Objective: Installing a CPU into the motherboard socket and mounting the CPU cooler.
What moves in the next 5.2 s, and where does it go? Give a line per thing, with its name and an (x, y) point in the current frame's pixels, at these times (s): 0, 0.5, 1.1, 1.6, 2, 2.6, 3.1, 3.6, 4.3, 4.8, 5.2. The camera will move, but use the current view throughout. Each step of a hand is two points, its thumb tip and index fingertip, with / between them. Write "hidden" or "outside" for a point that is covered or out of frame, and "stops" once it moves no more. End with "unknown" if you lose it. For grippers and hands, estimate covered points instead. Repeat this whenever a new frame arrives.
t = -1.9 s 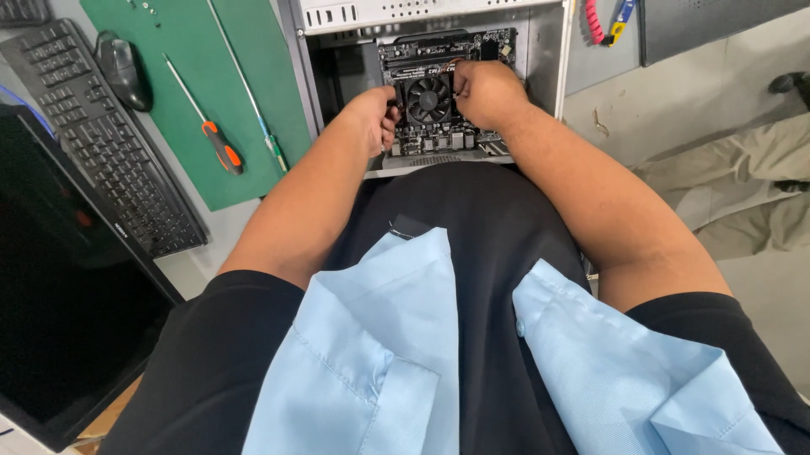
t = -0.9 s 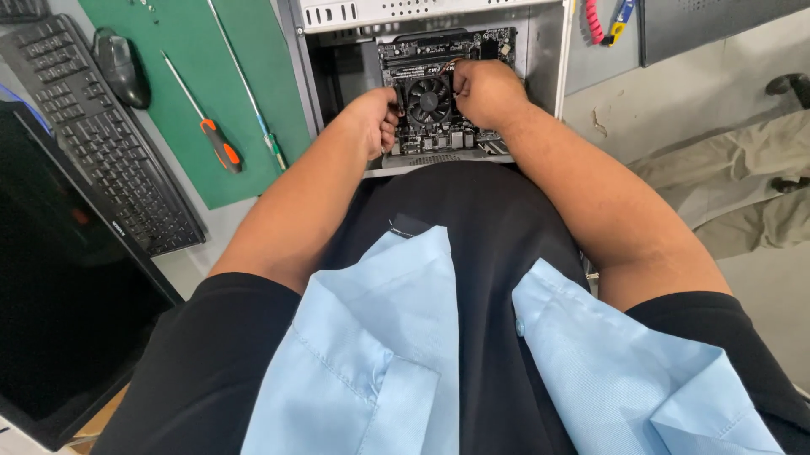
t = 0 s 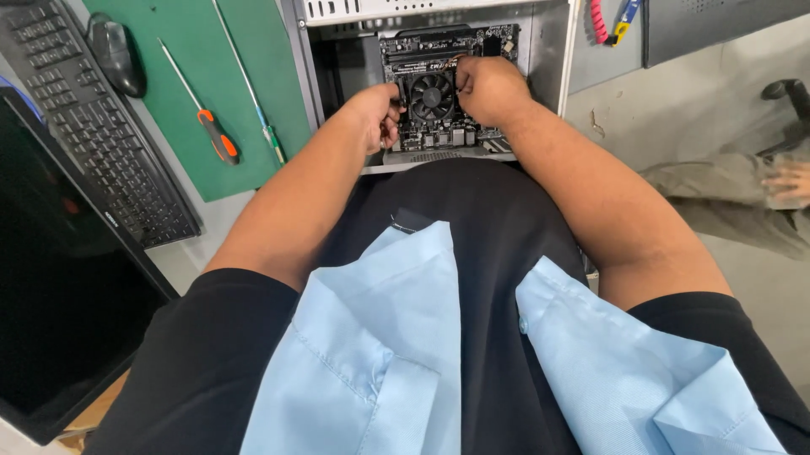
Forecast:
left hand: (397, 98)/(401, 108) (395, 96)/(398, 107) (395, 95)/(396, 105) (392, 93)/(401, 100) (393, 95)/(400, 104) (392, 96)/(395, 103) (389, 91)/(398, 100) (395, 112)/(396, 107) (399, 87)/(394, 104) (401, 96)/(395, 104) (411, 85)/(396, 83)
right hand: (469, 98)/(460, 93) (471, 93)/(461, 91) (470, 95)/(461, 91) (469, 97)/(462, 93) (470, 96)/(462, 92) (465, 96)/(459, 91) (463, 93)/(459, 90) (461, 89)/(455, 87) (461, 88)/(460, 80) (466, 86)/(464, 80) (470, 80)/(466, 74)

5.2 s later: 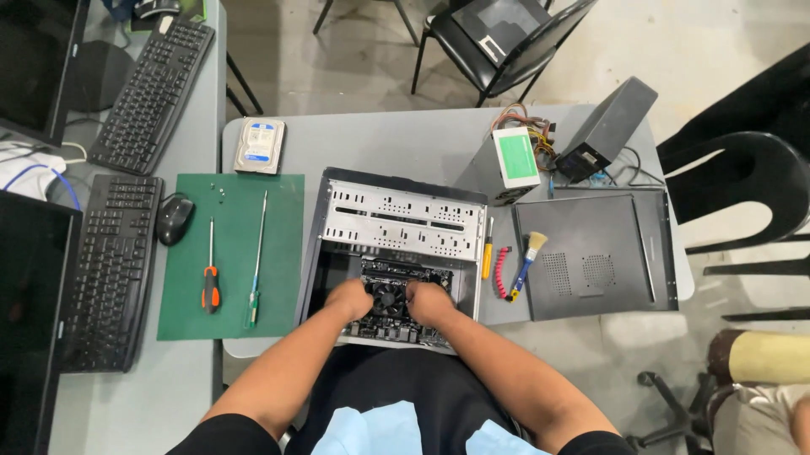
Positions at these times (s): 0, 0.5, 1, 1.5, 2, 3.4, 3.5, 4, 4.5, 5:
left hand: (371, 296)/(360, 294) (377, 296)/(370, 297) (376, 276)/(367, 293) (369, 293)/(360, 298) (365, 293)/(363, 312) (361, 313)/(351, 317) (361, 310)/(354, 314) (367, 306)/(354, 312) (360, 318)/(370, 279) (370, 317)/(380, 281)
right hand: (411, 305)/(410, 301) (414, 303)/(415, 301) (412, 302)/(412, 300) (406, 309)/(407, 305) (402, 307)/(404, 301) (402, 309)/(402, 303) (403, 304)/(402, 302) (414, 297)/(421, 289) (422, 303)/(425, 303) (415, 284)/(415, 282)

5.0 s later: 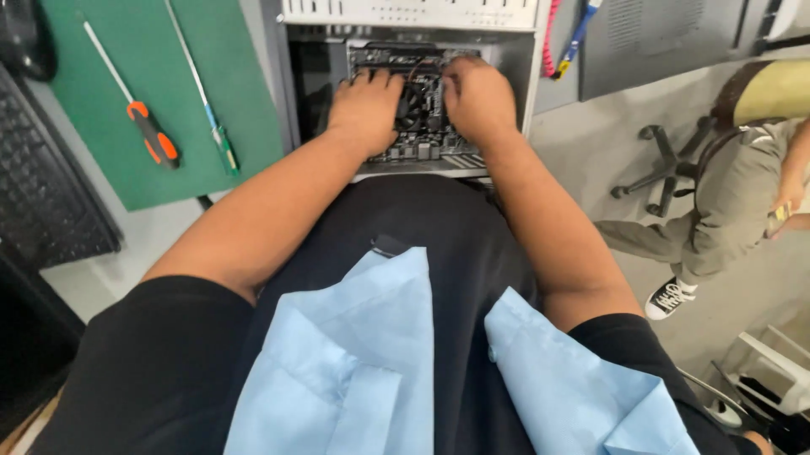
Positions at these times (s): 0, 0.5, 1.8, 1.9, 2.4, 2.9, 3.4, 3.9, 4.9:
CPU cooler fan cable: (428, 62) (428, 74) (417, 100) (416, 102) (425, 107) (424, 108) (430, 109) stops
left hand: (393, 135)/(397, 83) (416, 128)/(404, 113) (395, 87)/(410, 89) (398, 86)/(411, 89) (398, 85)/(410, 90) (400, 89)/(413, 94) (406, 88)/(413, 88) (404, 87)/(409, 88) (409, 100)/(418, 98)
right hand: (449, 80)/(447, 77) (444, 83)/(449, 94) (430, 113)/(428, 114) (429, 121)/(424, 120) (440, 131)/(435, 128) (433, 129)/(440, 136) (444, 140)/(457, 146) (438, 165)/(442, 172) (442, 137)/(442, 135)

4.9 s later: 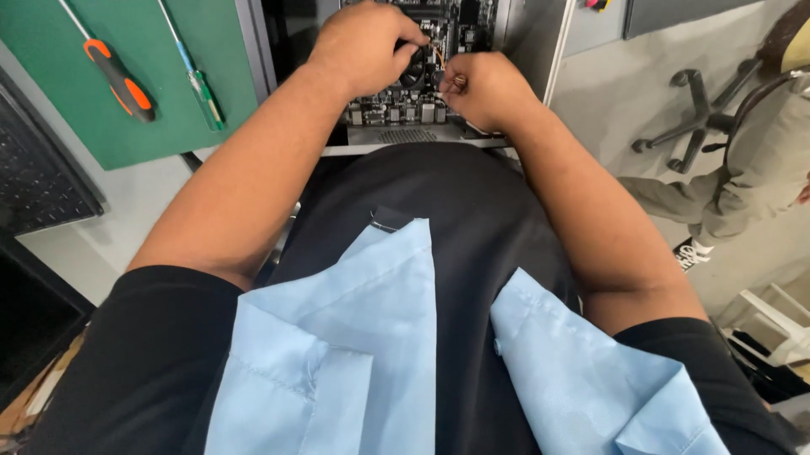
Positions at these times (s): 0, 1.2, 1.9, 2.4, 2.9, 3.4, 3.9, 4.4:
CPU cooler fan cable: (438, 57) (428, 67) (428, 73) (428, 64) (428, 68) (427, 69) (432, 74) (435, 62)
left hand: (412, 45)/(423, 41) (407, 43)/(422, 47) (406, 44)/(420, 49) (407, 45)/(421, 51) (414, 38)/(422, 38) (413, 48)/(419, 48) (416, 51)/(424, 49) (428, 68)/(432, 60)
right hand: (450, 91)/(450, 88) (421, 102)/(436, 101) (413, 109)/(436, 105) (420, 112)/(432, 103) (422, 104)/(434, 100) (423, 105)/(427, 101) (423, 108)/(432, 102) (504, 100)/(498, 100)

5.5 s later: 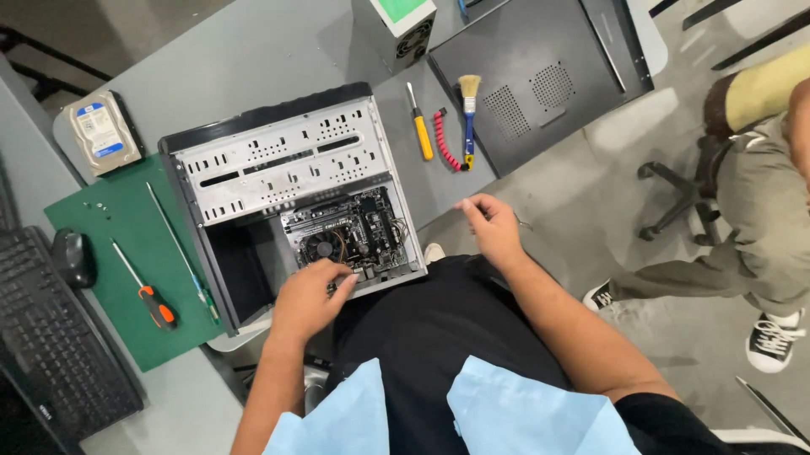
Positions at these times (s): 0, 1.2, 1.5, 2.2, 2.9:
red coiled SATA cable: (442, 140) (459, 123) (457, 154) (401, 174) (492, 261)
orange and black screwdriver: (147, 293) (147, 293) (147, 293) (176, 287) (161, 293)
left hand: (356, 278)/(352, 275) (190, 285)/(232, 290) (170, 311)/(148, 310) (183, 297)/(171, 297) (146, 149)/(84, 142)
right hand: (467, 203)/(458, 209) (456, 136)/(465, 141) (434, 165)/(428, 156) (396, 183)/(397, 169) (474, 261)/(472, 253)

